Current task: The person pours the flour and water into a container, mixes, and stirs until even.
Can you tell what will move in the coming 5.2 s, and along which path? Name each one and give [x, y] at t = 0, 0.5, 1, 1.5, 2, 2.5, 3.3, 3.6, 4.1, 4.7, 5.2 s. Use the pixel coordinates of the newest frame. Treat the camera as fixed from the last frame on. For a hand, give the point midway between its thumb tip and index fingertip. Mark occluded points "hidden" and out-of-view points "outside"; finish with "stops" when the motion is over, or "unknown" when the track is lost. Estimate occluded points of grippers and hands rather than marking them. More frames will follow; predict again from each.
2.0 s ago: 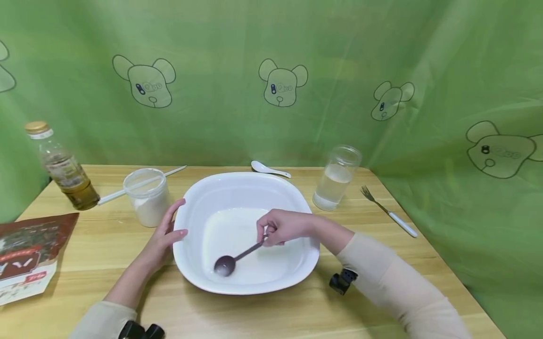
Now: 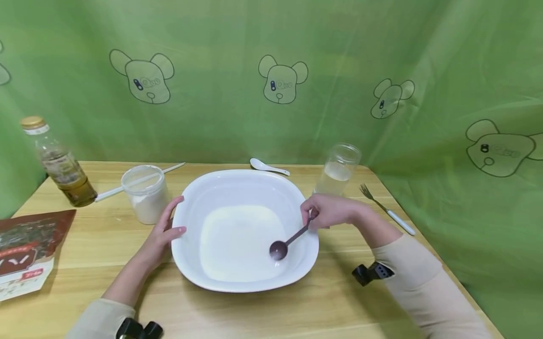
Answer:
dark brown long-handled spoon: [294, 236] [267, 206] [233, 216] [265, 257] [289, 214] [246, 209] [283, 229] [267, 211] [253, 233] [256, 217] [247, 257]
right hand: [321, 226] [293, 206] [261, 218] [296, 244] [315, 210] [272, 211] [311, 223] [293, 211] [286, 226] [284, 217] [281, 245]

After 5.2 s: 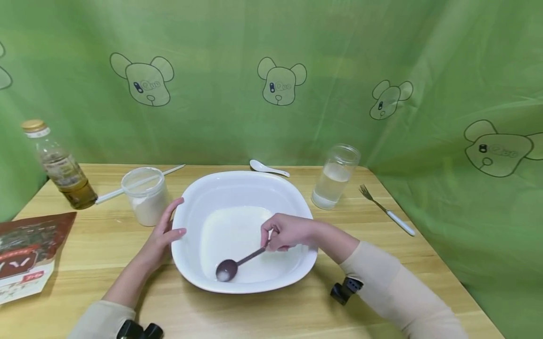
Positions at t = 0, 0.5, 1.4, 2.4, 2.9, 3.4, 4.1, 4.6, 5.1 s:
dark brown long-handled spoon: [247, 258] [289, 229] [238, 244] [271, 205] [235, 235] [281, 241] [245, 220] [267, 254] [270, 213]
right hand: [281, 246] [316, 222] [272, 236] [296, 204] [268, 230] [311, 231] [276, 217] [298, 238] [295, 212]

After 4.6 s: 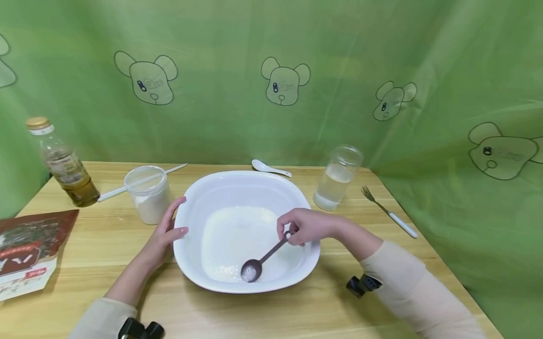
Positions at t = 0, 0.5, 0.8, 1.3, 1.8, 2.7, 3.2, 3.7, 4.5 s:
dark brown long-handled spoon: [269, 254] [272, 213] [245, 222] [267, 237] [259, 213] [264, 221] [241, 237] [273, 232] [251, 245]
right hand: [300, 238] [297, 212] [274, 222] [298, 231] [283, 214] [293, 215] [275, 232] [304, 224] [286, 236]

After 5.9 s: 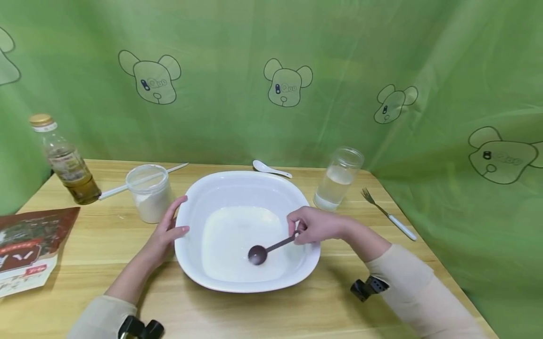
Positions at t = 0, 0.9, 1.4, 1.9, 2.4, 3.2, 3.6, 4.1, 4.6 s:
dark brown long-handled spoon: [275, 246] [250, 237] [283, 219] [242, 220] [269, 251] [250, 216] [247, 250] [292, 234] [264, 209]
right hand: [307, 237] [282, 234] [308, 218] [271, 222] [302, 241] [279, 218] [283, 243] [321, 227] [291, 208]

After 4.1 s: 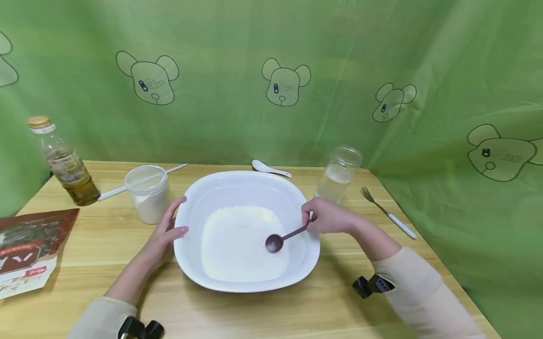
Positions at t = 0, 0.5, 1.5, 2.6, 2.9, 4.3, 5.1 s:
dark brown long-handled spoon: [291, 234] [263, 208] [289, 245] [240, 235] [270, 249] [280, 249] [249, 214]
right hand: [320, 226] [290, 208] [320, 235] [273, 231] [302, 238] [311, 237] [278, 214]

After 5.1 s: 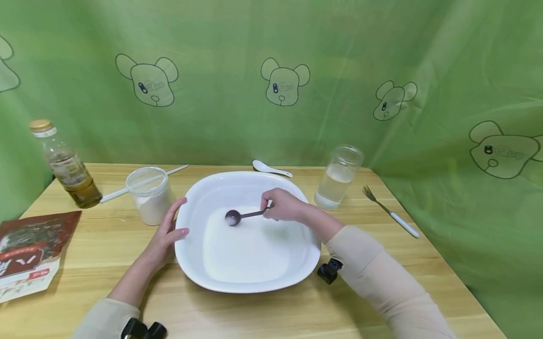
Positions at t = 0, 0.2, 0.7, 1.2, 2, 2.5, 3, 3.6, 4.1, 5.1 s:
dark brown long-handled spoon: [249, 215] [240, 228] [280, 236] [253, 230] [263, 221] [278, 239] [253, 228] [281, 230] [263, 239] [265, 243]
right hand: [279, 214] [272, 226] [310, 230] [287, 227] [293, 220] [310, 231] [285, 227] [311, 226] [298, 232] [298, 236]

